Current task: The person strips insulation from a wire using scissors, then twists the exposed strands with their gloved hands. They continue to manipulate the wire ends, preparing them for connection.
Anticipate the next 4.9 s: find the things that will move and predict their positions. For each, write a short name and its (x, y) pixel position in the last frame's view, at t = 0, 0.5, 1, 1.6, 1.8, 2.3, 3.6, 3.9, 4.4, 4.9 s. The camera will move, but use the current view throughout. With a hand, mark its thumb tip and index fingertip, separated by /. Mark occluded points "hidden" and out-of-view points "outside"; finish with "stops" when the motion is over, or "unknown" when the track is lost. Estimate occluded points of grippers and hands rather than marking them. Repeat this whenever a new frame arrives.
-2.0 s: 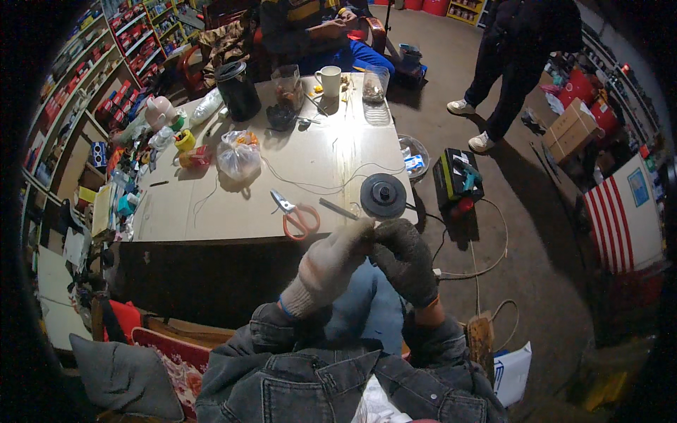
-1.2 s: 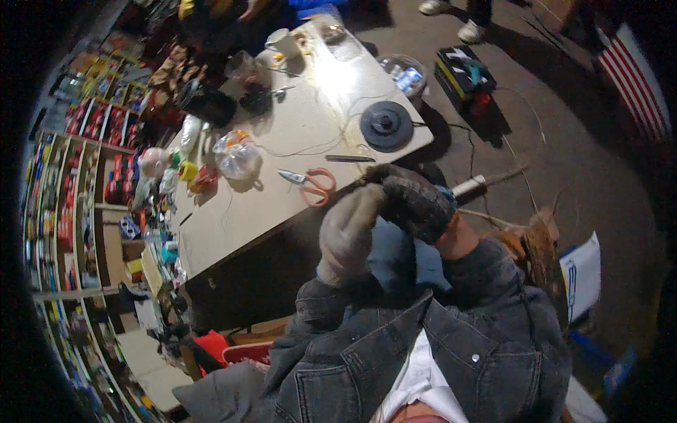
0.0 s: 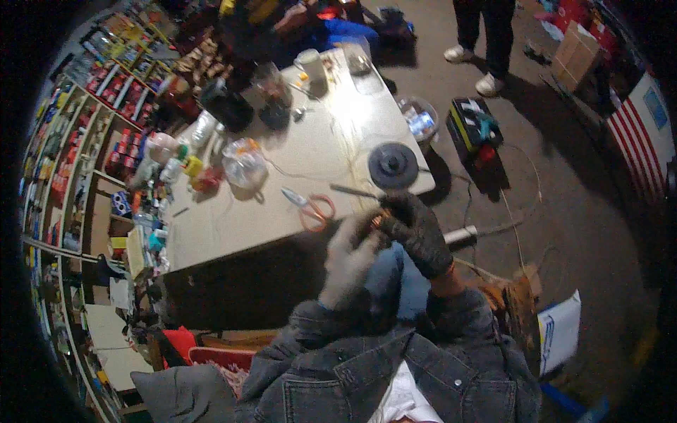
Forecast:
small copper wire coil: (379, 220) (375, 218) (296, 220) (255, 221) (253, 223) (241, 221) stops
thin blue wire: (323, 178) (323, 178) (323, 178) (323, 178) (323, 178) (323, 178) (358, 188) (356, 193) (334, 211) (279, 215)
left hand: (377, 235)/(376, 214) (375, 229)/(369, 208) (301, 225)/(300, 218) (253, 221)/(248, 221) (248, 225)/(237, 224) (286, 206)/(279, 193) (312, 213)/(314, 212) (278, 242)/(279, 243) (256, 232)/(252, 217) (288, 250)/(296, 240)
right hand: (383, 221)/(384, 202) (383, 221)/(379, 200) (375, 225)/(376, 212) (357, 234)/(358, 222) (347, 231)/(346, 219) (335, 213)/(341, 202) (408, 162)/(395, 158) (431, 160)/(421, 154) (368, 172)/(353, 169) (303, 264)/(301, 257)

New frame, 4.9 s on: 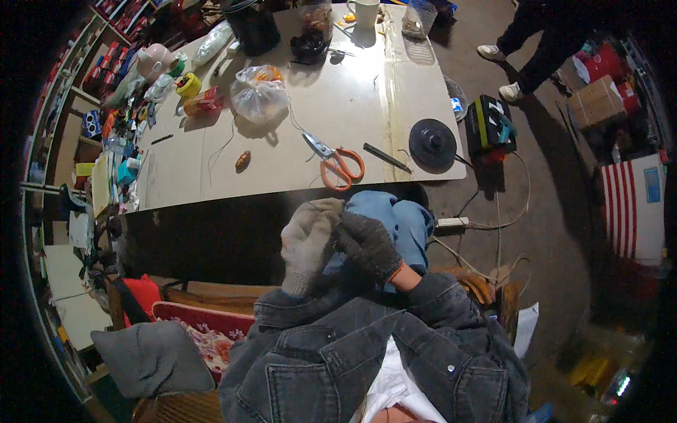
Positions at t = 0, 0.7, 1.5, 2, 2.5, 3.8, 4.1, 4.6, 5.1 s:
orange-handled scissors: (333, 161) (333, 161) (326, 163) (386, 141) (419, 155) (393, 142) (459, 171) (471, 164) (455, 182)
thin blue wire: (315, 169) (307, 149) (303, 135) (320, 143) (319, 135) (329, 145) (332, 135) (285, 148) (375, 127)
left hand: (328, 217)/(334, 205) (311, 199)/(312, 190) (284, 172)/(284, 172) (306, 175)/(303, 171) (353, 180)/(354, 174) (308, 203)/(311, 196) (333, 221)/(340, 214) (453, 323)/(471, 306) (390, 172)/(397, 166)
right hand: (336, 234)/(330, 223) (350, 176)/(350, 159) (328, 169)/(338, 161) (383, 167)/(390, 161) (405, 174)/(411, 169) (388, 158)/(400, 140) (449, 180)/(462, 172) (477, 179)/(491, 168) (425, 195)/(442, 164)

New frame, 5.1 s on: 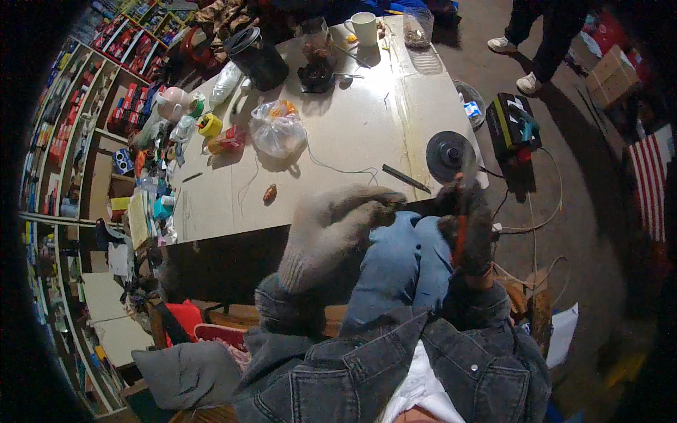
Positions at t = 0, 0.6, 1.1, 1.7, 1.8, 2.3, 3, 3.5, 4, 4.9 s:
orange-handled scissors: (465, 201) (388, 218) (375, 229) (369, 262) (369, 263) (367, 257) (401, 185) (389, 211) (405, 202) (422, 193)
left hand: (384, 209)/(394, 199) (354, 226)/(362, 212) (346, 231)/(349, 223) (338, 246)/(343, 251) (339, 244)/(342, 245) (340, 240)/(341, 244) (355, 231)/(357, 221) (370, 230)/(375, 232) (362, 227)/(373, 225) (367, 228)/(378, 230)
right hand: (437, 217)/(451, 184) (381, 247)/(395, 202) (376, 256)/(384, 218) (364, 286)/(360, 258) (362, 288)/(360, 256) (372, 288)/(358, 273) (362, 213)/(370, 201) (364, 217)/(370, 192) (374, 218)/(379, 208) (388, 221)/(390, 207)

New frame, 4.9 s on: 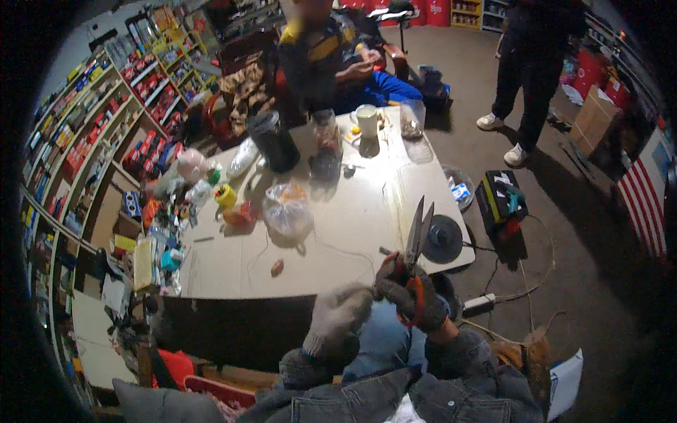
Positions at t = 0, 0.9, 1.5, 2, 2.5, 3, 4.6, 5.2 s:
orange-handled scissors: (410, 266) (370, 295) (359, 304) (363, 302) (365, 305) (364, 309) (369, 313) (393, 283)
left hand: (365, 294)/(374, 297) (353, 307)/(354, 291) (338, 304)/(346, 293) (342, 304)/(348, 296) (344, 303)/(346, 297) (344, 302)/(347, 296) (344, 297)/(354, 298) (346, 301)/(359, 302)
right hand: (382, 289)/(384, 279) (377, 318)/(380, 284) (358, 322)/(360, 302) (360, 321)/(356, 303) (359, 321)/(356, 305) (354, 327)/(355, 303) (363, 336)/(367, 312) (371, 308)/(370, 296)

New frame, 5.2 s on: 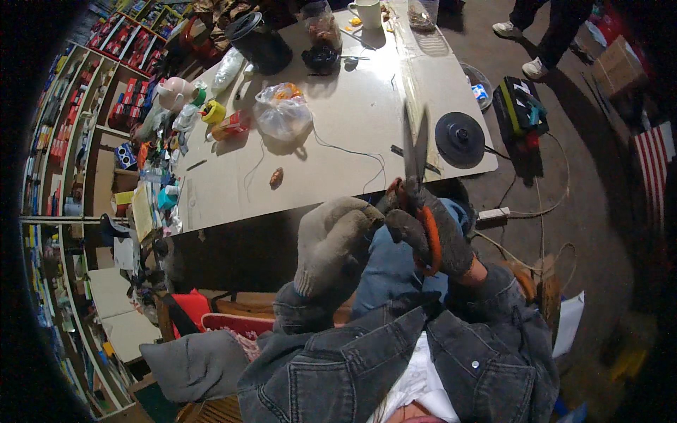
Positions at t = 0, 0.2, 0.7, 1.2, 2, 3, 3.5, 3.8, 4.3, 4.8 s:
orange-handled scissors: (416, 192) (424, 175) (482, 144) (421, 156) (373, 171) stops
thin blue wire: (369, 155) (371, 156) (371, 154) (373, 150) (354, 175) (356, 188) (384, 163) (413, 169) (417, 156) (398, 147)
black utility knife: (416, 160) (416, 160) (416, 160) (416, 160) (416, 160) (441, 147) (496, 232) (528, 238) (510, 213) (510, 219)
left hand: (358, 219)/(374, 217) (366, 222)/(376, 217) (364, 219)/(378, 219) (369, 220)/(375, 217) (484, 303)/(503, 286) (360, 213)/(379, 210) (427, 247)/(430, 239) (469, 265)/(476, 250) (481, 238)/(480, 222) (459, 222)/(473, 210)
right hand: (388, 224)/(386, 208) (390, 214)/(391, 197) (437, 165)/(437, 147) (408, 172)/(419, 161) (375, 181)/(380, 164) (429, 160)/(435, 153) (440, 234)/(434, 226) (476, 246)/(470, 236) (483, 235)/(476, 219) (474, 216)/(480, 187)

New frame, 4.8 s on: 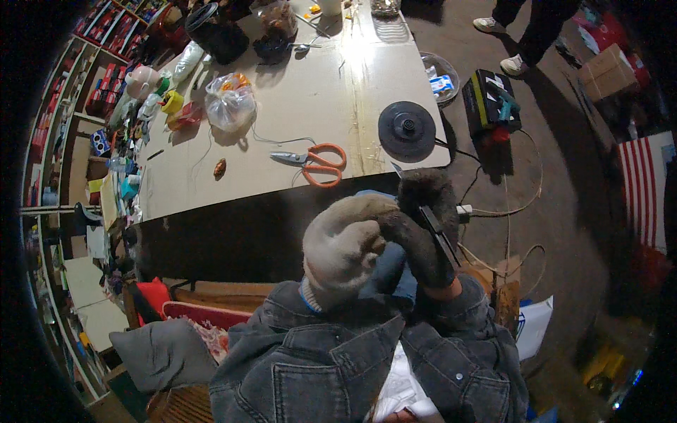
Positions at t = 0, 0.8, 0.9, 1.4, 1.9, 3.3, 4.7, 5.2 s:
black utility knife: (434, 225) (399, 234) (402, 240) (398, 239) (474, 310) (395, 245) (388, 247) hidden
left hand: (367, 225)/(388, 212) (360, 240)/(379, 224) (366, 242)/(377, 221) (378, 242)/(380, 219) (378, 239)/(378, 217) (368, 247)/(381, 220) (367, 242)/(375, 219) (387, 251)/(387, 225)
right hand: (392, 218)/(403, 185) (423, 284)/(418, 240) (403, 286)/(401, 252) (390, 283)/(383, 251) (393, 289)/(396, 250) (392, 300)/(390, 265) (383, 298)/(378, 264) (383, 303)/(372, 263)

